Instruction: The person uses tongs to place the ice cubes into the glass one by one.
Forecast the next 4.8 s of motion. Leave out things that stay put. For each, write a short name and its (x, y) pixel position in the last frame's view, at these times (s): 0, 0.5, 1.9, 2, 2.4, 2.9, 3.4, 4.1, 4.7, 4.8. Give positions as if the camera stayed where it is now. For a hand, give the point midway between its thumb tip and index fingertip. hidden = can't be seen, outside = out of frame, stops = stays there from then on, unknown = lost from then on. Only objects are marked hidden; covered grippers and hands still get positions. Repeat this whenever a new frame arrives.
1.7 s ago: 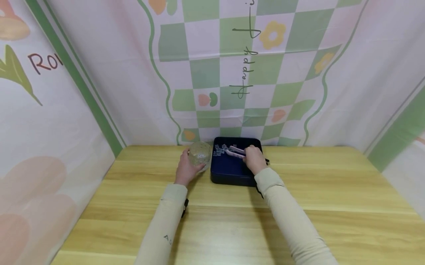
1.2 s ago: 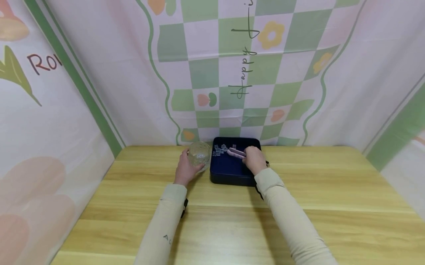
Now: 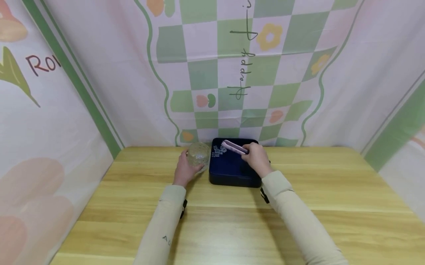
pink tongs: (235, 147) (225, 145) (214, 153) (214, 153) (215, 152) (215, 151) (231, 141) (239, 149) stops
clear ice cube: (223, 142) (212, 140) (200, 151) (200, 151) (202, 149) hidden hidden hidden hidden hidden
right hand: (252, 152) (242, 149) (229, 157) (229, 157) (231, 155) (231, 154) (246, 147) (255, 155) stops

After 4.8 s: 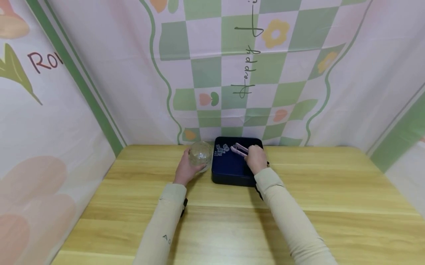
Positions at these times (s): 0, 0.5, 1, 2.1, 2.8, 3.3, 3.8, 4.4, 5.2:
pink tongs: (240, 149) (240, 150) (239, 150) (240, 141) (232, 141) (222, 147) (219, 153) (217, 152) (231, 142)
clear ice cube: (233, 146) (232, 147) (231, 147) (229, 136) (219, 135) (208, 143) (205, 149) hidden hidden
right hand: (257, 156) (256, 157) (256, 156) (257, 146) (248, 146) (239, 151) (235, 156) (234, 156) (248, 146)

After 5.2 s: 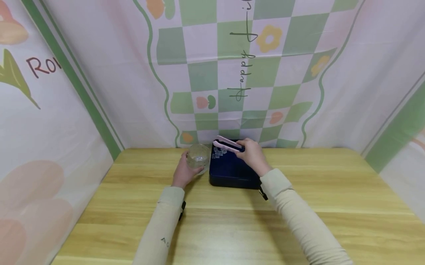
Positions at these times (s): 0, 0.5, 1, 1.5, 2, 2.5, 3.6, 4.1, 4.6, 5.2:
pink tongs: (228, 144) (235, 148) (233, 152) (232, 153) (232, 153) (231, 153) (234, 153) (238, 149) (233, 145) (214, 153)
clear ice cube: (224, 151) (224, 151) (224, 151) (224, 151) (224, 151) (224, 150) (226, 150) (228, 145) (221, 139) (201, 148)
right hand: (245, 148) (252, 152) (250, 156) (249, 160) (249, 159) (248, 158) (250, 159) (254, 154) (249, 150) (231, 158)

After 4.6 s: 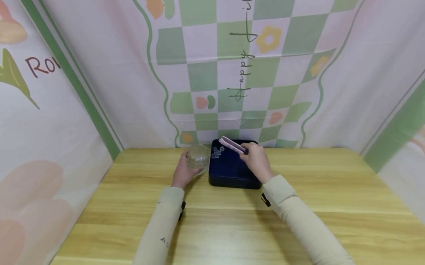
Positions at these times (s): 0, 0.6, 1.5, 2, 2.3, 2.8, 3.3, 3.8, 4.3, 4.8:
pink tongs: (232, 145) (214, 153) (212, 155) (218, 147) (224, 142) (226, 153) (226, 156) stops
clear ice cube: (220, 139) (200, 148) (199, 151) hidden hidden hidden hidden hidden hidden hidden
right hand: (249, 150) (230, 158) (229, 159) (233, 152) (239, 147) (244, 154) (244, 157) stops

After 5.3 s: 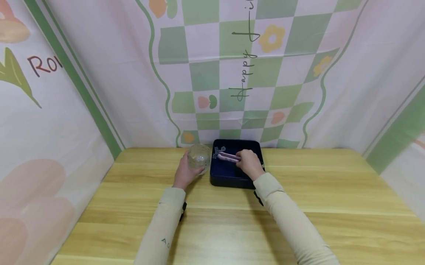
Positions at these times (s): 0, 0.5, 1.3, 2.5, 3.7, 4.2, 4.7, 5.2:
pink tongs: (229, 157) (233, 151) (223, 147) (222, 146) (229, 155) (225, 157) stops
clear ice cube: (219, 155) (222, 148) (209, 143) hidden hidden hidden hidden hidden
right hand: (245, 159) (251, 156) (240, 151) (239, 150) (246, 158) (242, 159) stops

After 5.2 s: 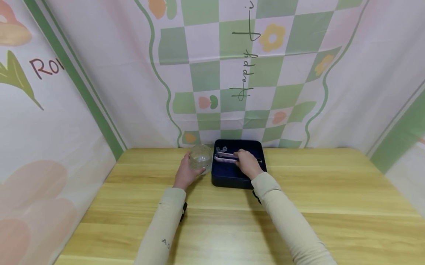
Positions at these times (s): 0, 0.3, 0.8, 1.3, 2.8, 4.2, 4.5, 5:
pink tongs: (226, 158) (226, 158) (226, 160) (230, 156) (220, 150) (220, 147) (227, 143) (232, 145)
clear ice cube: (216, 157) (216, 158) (216, 158) (219, 153) (206, 146) hidden hidden hidden
right hand: (242, 158) (242, 159) (243, 161) (247, 158) (236, 153) (237, 150) (243, 147) (248, 149)

